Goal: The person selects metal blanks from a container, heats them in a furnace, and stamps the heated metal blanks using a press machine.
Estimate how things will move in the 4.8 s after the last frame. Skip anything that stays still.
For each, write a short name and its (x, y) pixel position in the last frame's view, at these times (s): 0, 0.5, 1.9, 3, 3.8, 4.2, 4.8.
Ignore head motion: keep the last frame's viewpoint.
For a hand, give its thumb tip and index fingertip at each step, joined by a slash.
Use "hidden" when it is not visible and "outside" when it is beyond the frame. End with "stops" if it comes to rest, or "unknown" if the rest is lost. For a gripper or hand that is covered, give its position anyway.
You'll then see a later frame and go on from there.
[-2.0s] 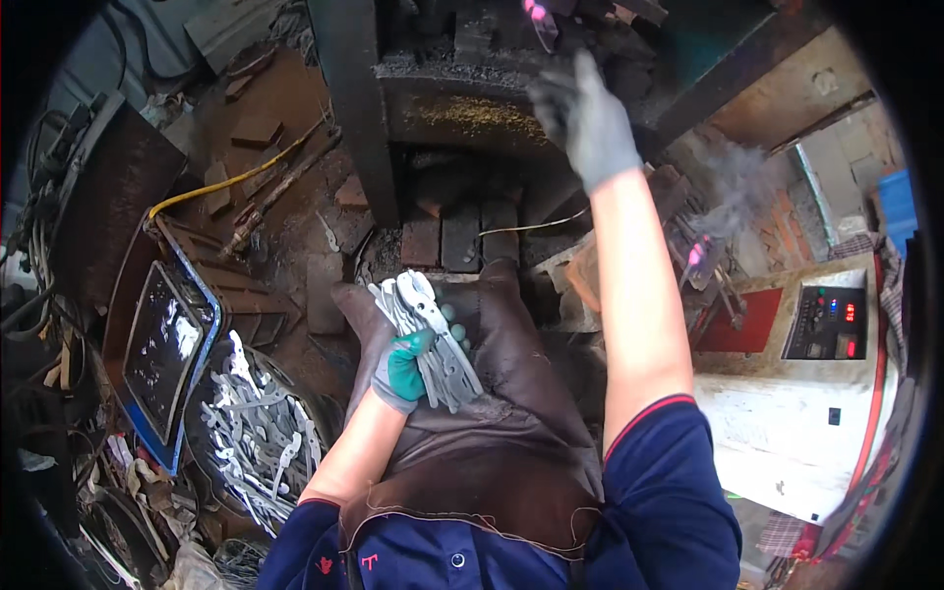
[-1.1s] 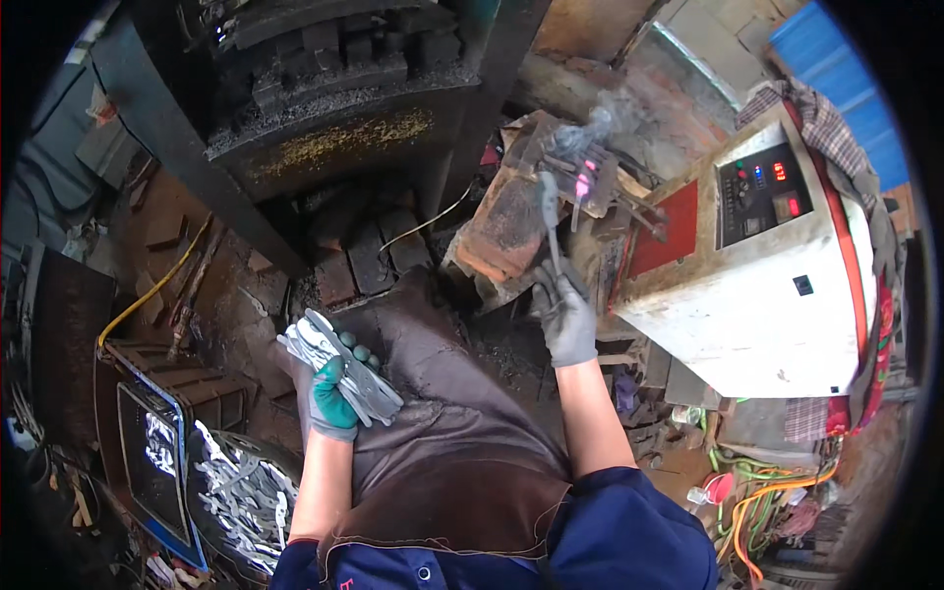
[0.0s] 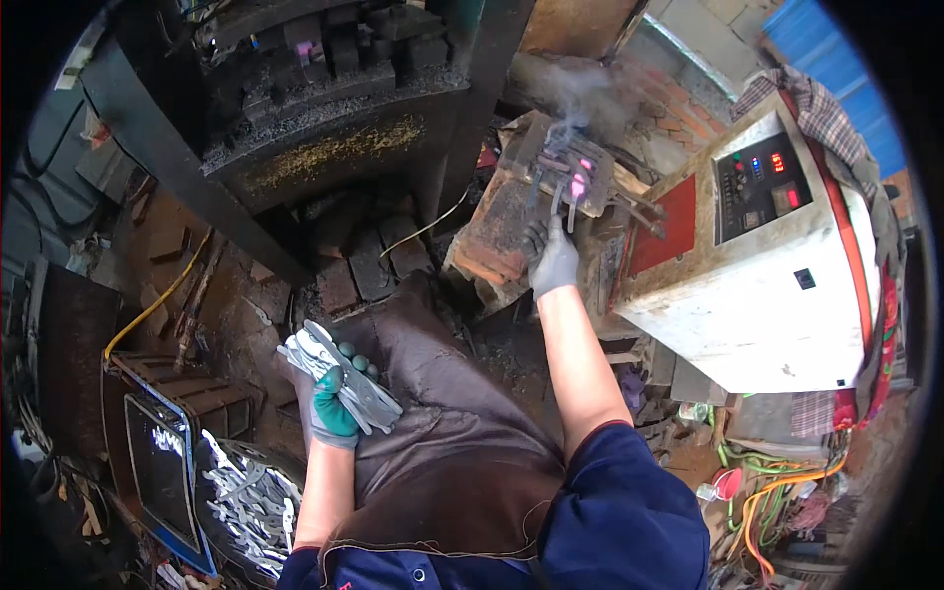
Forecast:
metal plier blank: (575, 195) (575, 195) (381, 91) hidden hidden (294, 63) (285, 108)
metal plier blank: hidden hidden hidden hidden (564, 229) (570, 198) (571, 198)
left hand: (338, 375)/(333, 341) (345, 377)/(356, 349) (339, 379)/(351, 350) (348, 376)/(368, 349) (344, 375)/(345, 345) (335, 382)/(335, 348) (344, 381)/(362, 347)
right hand: (554, 219)/(545, 223) (324, 70)/(308, 89) (427, 130)/(418, 160) (341, 335)/(355, 323) (566, 270)/(559, 259) (566, 224)/(554, 235) (308, 143)/(307, 168)

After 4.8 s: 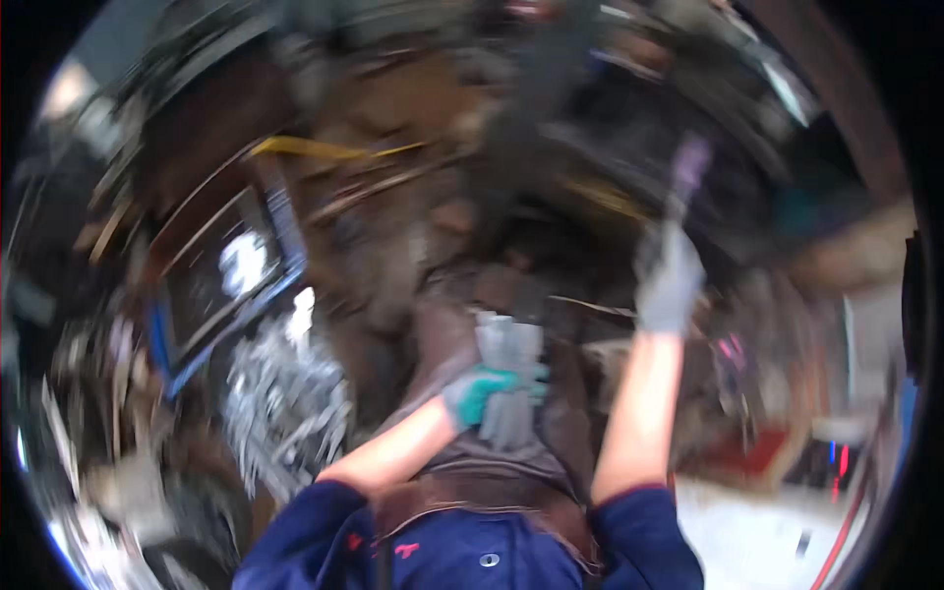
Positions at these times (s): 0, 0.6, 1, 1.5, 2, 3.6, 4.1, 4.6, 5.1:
metal plier blank: (750, 360) (750, 360) (735, 268) (692, 144) hidden (685, 173) hidden hidden hidden
metal plier blank: (739, 371) (739, 371) (739, 371) (739, 371) (739, 371) (739, 371) (739, 371) (737, 338) (693, 146)
left hand: (518, 379)/(545, 366) (522, 376)/(536, 350) (515, 376)/(534, 361) (516, 372)/(537, 354) (524, 368)/(543, 355) (523, 379)/(545, 363) (504, 373)/(521, 352) (524, 375)/(541, 360) (516, 368)/(537, 355)
right hand: (674, 215)/(654, 227) (716, 363)/(709, 356) (720, 315)/(703, 311) (716, 194)/(682, 194) (541, 423)/(556, 420) (680, 203)/(672, 194) (675, 349)/(668, 341) (719, 367)/(708, 354) (718, 178)/(691, 177)

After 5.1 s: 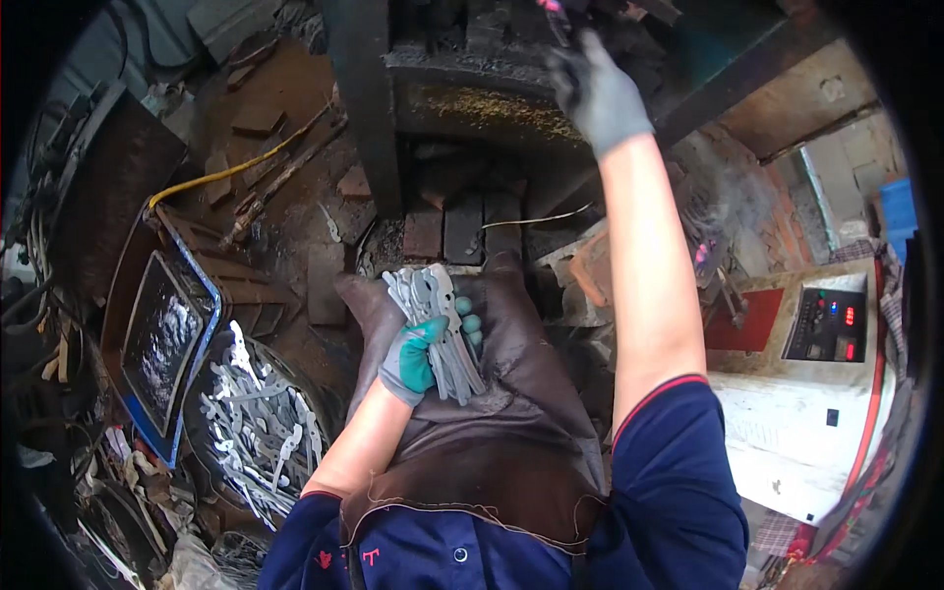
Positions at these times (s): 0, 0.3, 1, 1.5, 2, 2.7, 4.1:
bunch of grey metal blanks: (437, 330) (441, 325) (451, 330) (445, 328) (461, 322) (436, 333) (439, 332)
metal plier blank: (556, 18) hidden hidden hidden (498, 41) hidden hidden
metal plier blank: hidden hidden (670, 271) hidden hidden hidden (697, 247)
left hand: (441, 321)/(462, 298) (441, 313)/(468, 291) (454, 318)/(463, 302) (454, 319)/(462, 303) (466, 320)/(485, 302) (449, 322)/(456, 304) (449, 325)/(451, 290)
right hand: (598, 42)/(567, 51) (524, 292)/(525, 305) (656, 309)/(647, 299) (671, 234)/(658, 234) (490, 109)/(470, 104) (685, 290)/(674, 287) (644, 320)/(632, 320)

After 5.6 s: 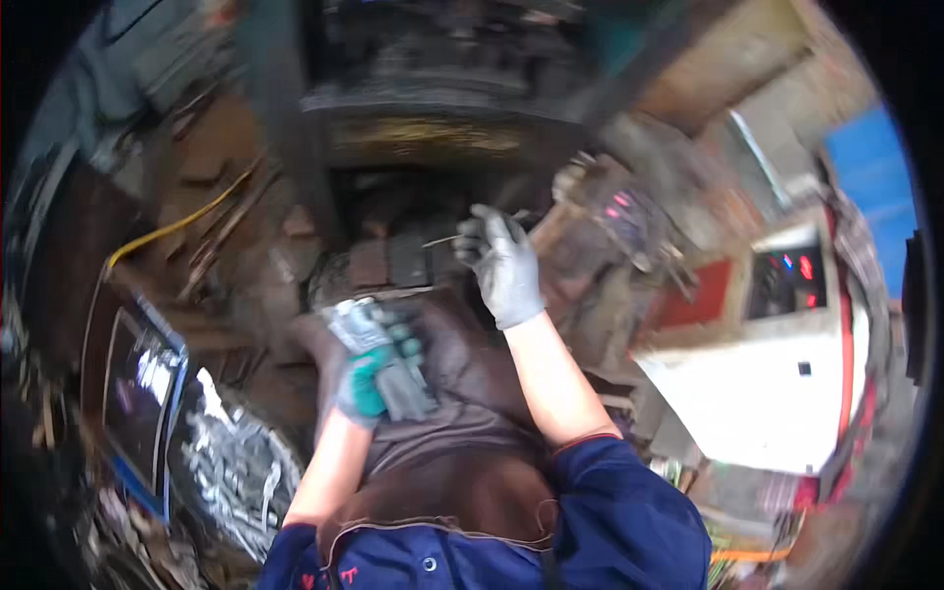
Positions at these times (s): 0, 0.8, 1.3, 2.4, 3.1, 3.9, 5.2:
bunch of grey metal blanks: (381, 357) (395, 354) (392, 354) (395, 353) (405, 348) (375, 357) (396, 351)
metal plier blank: (614, 208) (512, 50) hidden hidden (489, 37) hidden hidden
left hand: (390, 352)/(393, 321) (406, 346)/(405, 315) (392, 337)/(406, 305) (401, 339)/(399, 310) (405, 341)/(405, 310) (379, 351)/(390, 322) (393, 339)/(405, 306)
right hand: (500, 220)/(483, 217) (528, 86)/(506, 104) (500, 230)/(484, 249) (602, 304)/(604, 288) (581, 160)/(556, 168) (534, 248)/(520, 231) (512, 178)/(490, 196)

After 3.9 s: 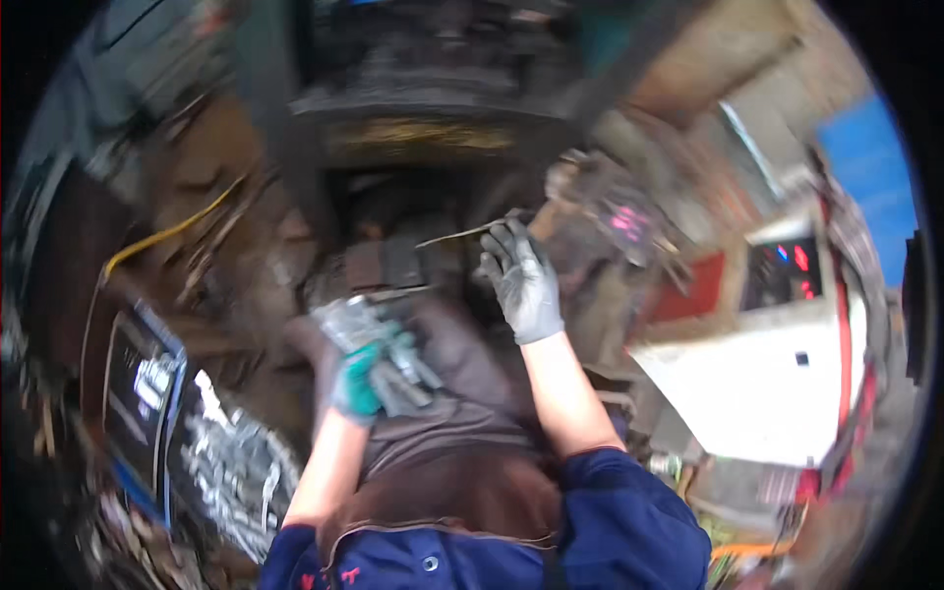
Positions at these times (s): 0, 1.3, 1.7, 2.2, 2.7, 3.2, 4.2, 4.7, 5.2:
bunch of grey metal blanks: (375, 351) (395, 345) (391, 354) (390, 347) (388, 350) (386, 348) (388, 353) (395, 349) (395, 345)
metal plier blank: (619, 223) (619, 223) (619, 223) (619, 223) (619, 223) (452, 55) hidden hidden hidden
metal plier blank: (641, 248) (641, 248) (641, 248) (641, 248) (641, 248) (641, 248) (635, 261) (486, 43) hidden
metal plier blank: hidden hidden (415, 318) (616, 264) (624, 240) (626, 238) stops
left hand: (379, 345)/(389, 317) (393, 333)/(403, 302) (397, 336)/(405, 313) (396, 334)/(398, 306) (395, 336)/(395, 307) (399, 343)/(406, 311) (400, 339)/(400, 309) (404, 339)/(404, 308) (392, 329)/(408, 297)
right hand: (526, 241)/(513, 226) (505, 174)/(483, 192) (483, 337)/(476, 338) (609, 307)/(608, 291) (610, 264)/(600, 265) (476, 77)/(459, 79) (635, 282)/(622, 283) (500, 58)/(485, 78) (486, 253)/(478, 275)

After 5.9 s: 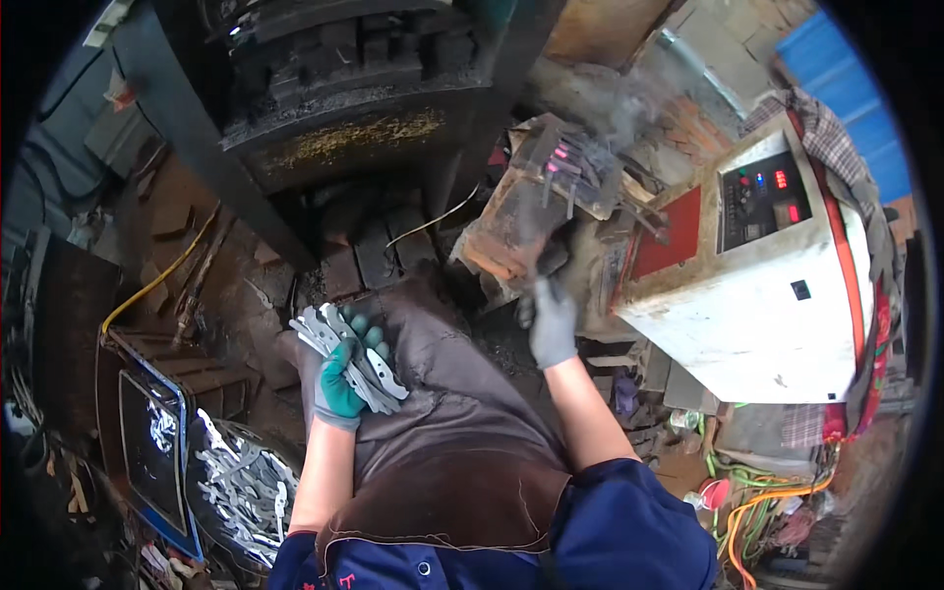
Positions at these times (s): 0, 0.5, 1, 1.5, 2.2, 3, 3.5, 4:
metal plier blank: (552, 171) (552, 171) (552, 171) (552, 171) (371, 46) hidden hidden hidden
metal plier blank: (531, 243) (585, 203) hidden hidden hidden hidden hidden (593, 202)
metal plier blank: hidden hidden hidden hidden hidden hidden (345, 320) (555, 213)
right hand: (537, 281)/(528, 289) (589, 227)/(577, 234) (361, 54)/(349, 73) (460, 184)/(438, 185) (396, 66)/(391, 91) (375, 335)/(400, 319) (402, 331)/(406, 335) (552, 257)/(553, 244)

